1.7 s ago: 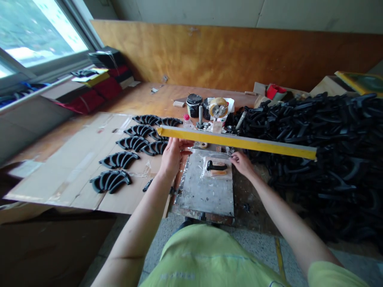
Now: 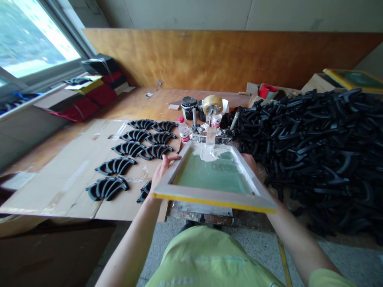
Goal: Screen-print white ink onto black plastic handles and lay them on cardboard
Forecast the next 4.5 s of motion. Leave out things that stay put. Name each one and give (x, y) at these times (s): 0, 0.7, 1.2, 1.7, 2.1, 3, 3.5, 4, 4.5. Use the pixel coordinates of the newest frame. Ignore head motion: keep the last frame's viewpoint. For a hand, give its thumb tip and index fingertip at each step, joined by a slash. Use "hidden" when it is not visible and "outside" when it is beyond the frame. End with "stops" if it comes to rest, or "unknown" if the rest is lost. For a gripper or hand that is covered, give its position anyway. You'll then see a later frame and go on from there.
screen-printing frame with green mesh: (212, 175) (208, 183) (208, 184) (222, 151) (225, 140) stops
small ink squeegee: (211, 136) (211, 170) (208, 160) (212, 131) stops
black plastic handle: (144, 194) (144, 194) (144, 194) (144, 194) (144, 194) (144, 194) (138, 199) (135, 192) (134, 171)
black plastic handle: hidden hidden hidden (213, 167) (199, 174) (138, 208) (132, 206) (129, 199) (127, 174)
bunch of nested black handles: (148, 187) (148, 187) (148, 187) (148, 187) (148, 187) (139, 187) (140, 186) (142, 182) (143, 165)
left hand: (167, 157)/(180, 158) (183, 181)/(182, 175) (183, 180)/(181, 175) (170, 141)/(178, 140) (189, 177)/(197, 181) (144, 208)/(150, 214) (144, 203)/(148, 209) (148, 199)/(148, 196) (147, 174)/(146, 174)

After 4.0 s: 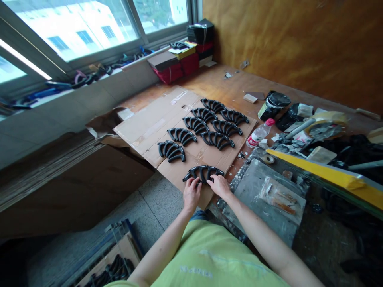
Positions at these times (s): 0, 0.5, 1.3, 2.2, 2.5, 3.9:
screen-printing frame with green mesh: (332, 179) (332, 179) (332, 179) (282, 214) (269, 214) (367, 221)
small ink squeegee: (321, 155) (321, 155) (321, 155) (321, 155) (303, 175) (317, 159)
black plastic handle: (195, 173) (200, 152) (206, 156) stops
black plastic handle: (189, 176) (194, 153) (200, 155) stops
bunch of nested black handles: (209, 171) (211, 153) (219, 160) stops
left hand: (200, 184)/(198, 179) (205, 159)/(203, 157) (222, 175)/(219, 171) (272, 180)/(266, 179) (251, 191)/(244, 178) (295, 162)/(288, 160)
right hand: (209, 181)/(211, 177) (209, 167)/(212, 161) (354, 259)/(353, 259) (347, 218)/(327, 211) (304, 180)/(305, 170) unknown

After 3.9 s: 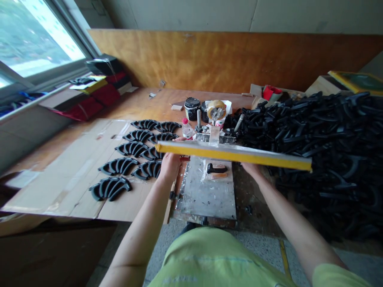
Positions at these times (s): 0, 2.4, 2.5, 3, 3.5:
screen-printing frame with green mesh: (227, 155) (221, 149) stops
black plastic handle: (217, 169) hidden hidden (200, 188) hidden
white wiping tissue: hidden (251, 156) (254, 159) (233, 187) (229, 186)

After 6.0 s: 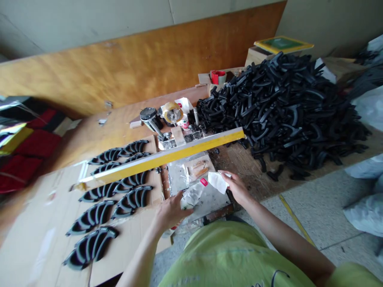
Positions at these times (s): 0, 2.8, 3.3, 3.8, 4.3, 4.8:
white wiping tissue: (218, 183) (205, 180) (181, 188) (183, 188) (218, 168) (187, 185)
clear bottle with red cap: (193, 195) (152, 143) stops
right hand: (222, 174)/(218, 172) (204, 178)/(203, 177) (186, 197)/(176, 195) (192, 196)/(180, 196) (217, 167)/(211, 166) (196, 193)/(183, 194)

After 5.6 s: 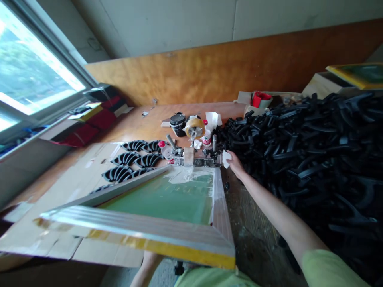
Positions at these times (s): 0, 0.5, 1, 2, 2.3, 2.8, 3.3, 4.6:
screen-printing frame with green mesh: (165, 207) (165, 207) (165, 207) (165, 207) (165, 207) (156, 203) (155, 249) (178, 228)
small ink squeegee: (189, 158) (189, 158) (189, 158) (189, 158) (189, 158) (189, 158) (189, 158) (186, 198)
black plastic handle: hidden hidden (245, 187) (201, 198) (194, 198) (188, 200) hidden hidden

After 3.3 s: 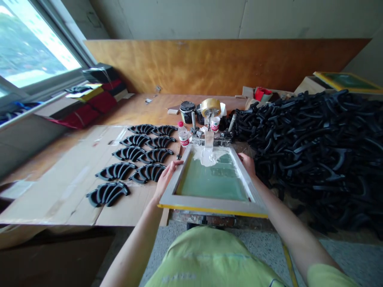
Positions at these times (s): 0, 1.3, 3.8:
small ink squeegee: (209, 140) (207, 166) (212, 134)
left hand: (174, 159)/(182, 158) (186, 179)/(184, 173) (178, 169)/(182, 168)

